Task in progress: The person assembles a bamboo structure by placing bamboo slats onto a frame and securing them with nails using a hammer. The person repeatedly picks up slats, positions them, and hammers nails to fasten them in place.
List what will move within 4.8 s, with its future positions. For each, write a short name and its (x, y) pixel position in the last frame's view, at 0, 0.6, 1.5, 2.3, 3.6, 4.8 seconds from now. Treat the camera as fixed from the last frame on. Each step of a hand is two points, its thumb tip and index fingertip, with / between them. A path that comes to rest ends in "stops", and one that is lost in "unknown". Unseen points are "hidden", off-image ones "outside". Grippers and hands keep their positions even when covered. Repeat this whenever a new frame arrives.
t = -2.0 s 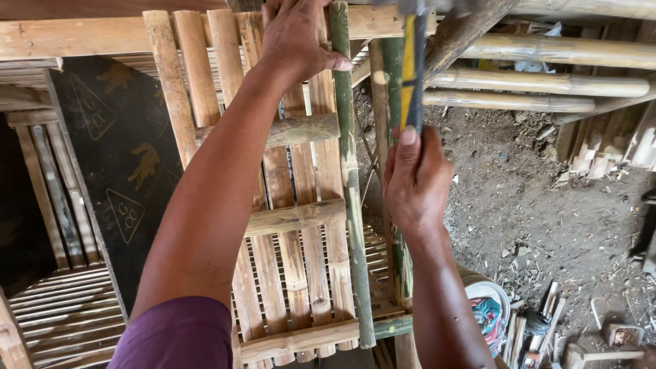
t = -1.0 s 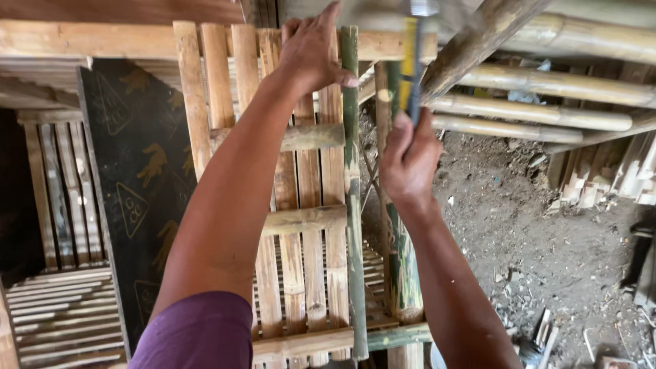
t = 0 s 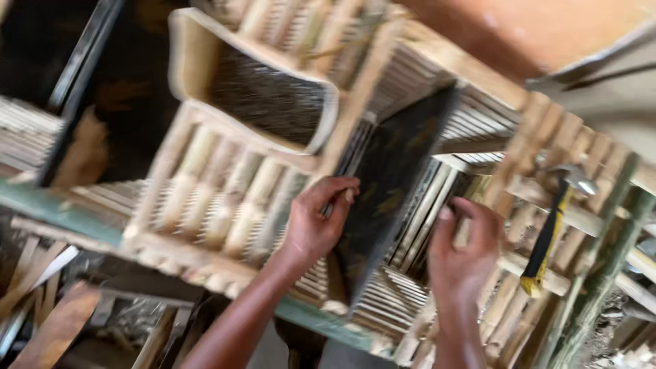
claw hammer with yellow and black handle: (549, 228) (549, 228) (549, 228) (549, 228) outside outside
left hand: (349, 192)/(355, 180) (212, 147)/(220, 135) (241, 157)/(242, 137) (476, 333)/(484, 328) outside (488, 362)/(478, 330)
right hand: (449, 214)/(464, 207) (236, 100)/(234, 89) (280, 128)/(275, 142) (507, 267)/(527, 258) outside outside

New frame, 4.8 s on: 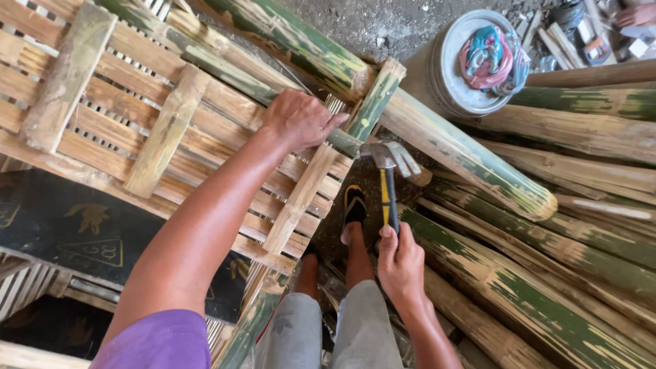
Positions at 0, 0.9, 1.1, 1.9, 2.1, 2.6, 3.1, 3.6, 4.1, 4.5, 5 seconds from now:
claw hammer with yellow and black handle: (388, 200) (409, 184) (387, 198) (242, 175) (238, 161) outside outside outside outside outside outside
left hand: (345, 119)/(306, 128) (344, 117)/(308, 130) (344, 113)/(310, 129) (179, 294)/(172, 275) outside outside outside outside outside outside outside
right hand: (388, 229)/(387, 236) (407, 217)/(404, 221) (391, 219)/(395, 224) (280, 178)/(276, 156) (264, 164)/(266, 145) outside outside outside outside outside outside

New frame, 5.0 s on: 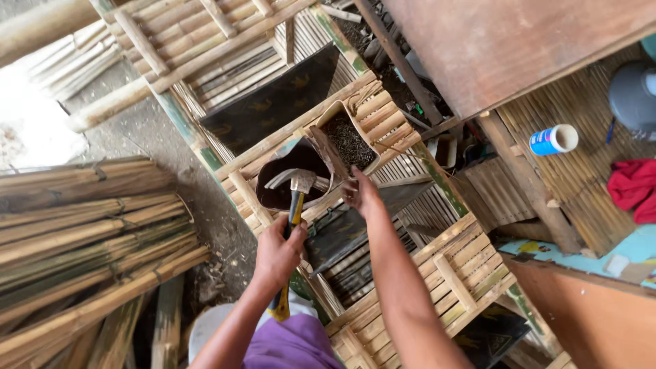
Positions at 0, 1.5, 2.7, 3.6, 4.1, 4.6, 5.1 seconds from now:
claw hammer with yellow and black handle: (290, 234) outside outside (257, 193) (190, 190) hidden hidden
worn dark can with yellow label: (297, 176) outside outside hidden hidden hidden hidden
left hand: (304, 223)/(302, 231) outside outside (243, 189)/(246, 175) (57, 110)/(63, 96) outside outside
right hand: (355, 168)/(350, 174) outside outside (267, 194)/(285, 178) (61, 101)/(60, 94) outside outside

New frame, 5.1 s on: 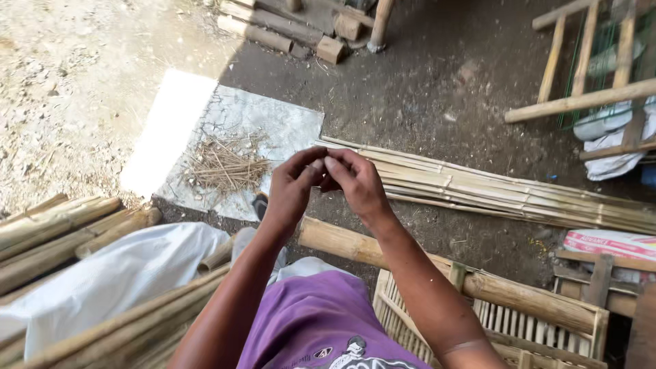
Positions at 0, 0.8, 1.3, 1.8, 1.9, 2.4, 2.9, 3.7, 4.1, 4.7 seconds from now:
left hand: (319, 169)/(324, 155) (360, 42)/(369, 45) outside outside outside outside outside outside outside outside
right hand: (332, 163)/(323, 161) (372, 38)/(363, 41) outside outside outside outside outside outside outside outside

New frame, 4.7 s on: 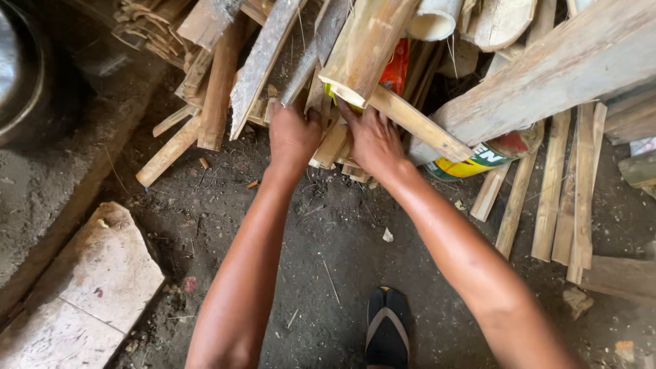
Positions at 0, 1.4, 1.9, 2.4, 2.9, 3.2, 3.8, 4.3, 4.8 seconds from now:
bundle of short bamboo slats: (340, 144) (340, 144) (307, 132) (331, 122) (342, 123) (352, 123) (350, 153) (348, 166) (344, 179)
single narrow bamboo slat: (172, 150) (180, 174) (265, 119) hidden hidden hidden hidden hidden hidden
left hand: (314, 112)/(306, 98) (193, 164)/(176, 146) (279, 175)/(270, 169) (319, 97)/(315, 96) (316, 94)/(315, 86) (350, 93)/(333, 70) (344, 94)/(328, 81) (325, 121)/(304, 108) (318, 119)/(280, 123)
right hand: (361, 137)/(346, 102) (326, 107)/(335, 100) (343, 117)/(368, 92) (363, 92)/(372, 87) (335, 122)/(342, 118) (360, 105)/(371, 98) (350, 147)/(355, 140) (346, 145)/(384, 138) (345, 145)/(384, 142)

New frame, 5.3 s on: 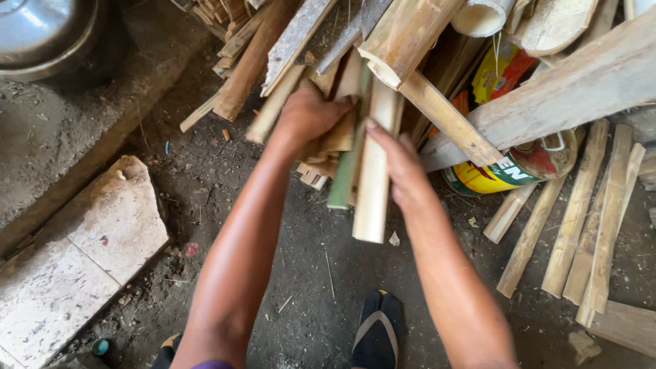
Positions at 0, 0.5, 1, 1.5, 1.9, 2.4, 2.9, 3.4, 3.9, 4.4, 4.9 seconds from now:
bundle of short bamboo slats: (359, 123) (348, 117) (342, 153) (299, 364) outside outside hidden hidden hidden hidden hidden
left hand: (356, 92)/(327, 113) (353, 101)/(313, 111) (345, 145)/(314, 151) outside outside outside unknown
right hand: (362, 117)/(356, 126) (363, 111)/(359, 111) (354, 157)/(343, 161) outside unknown

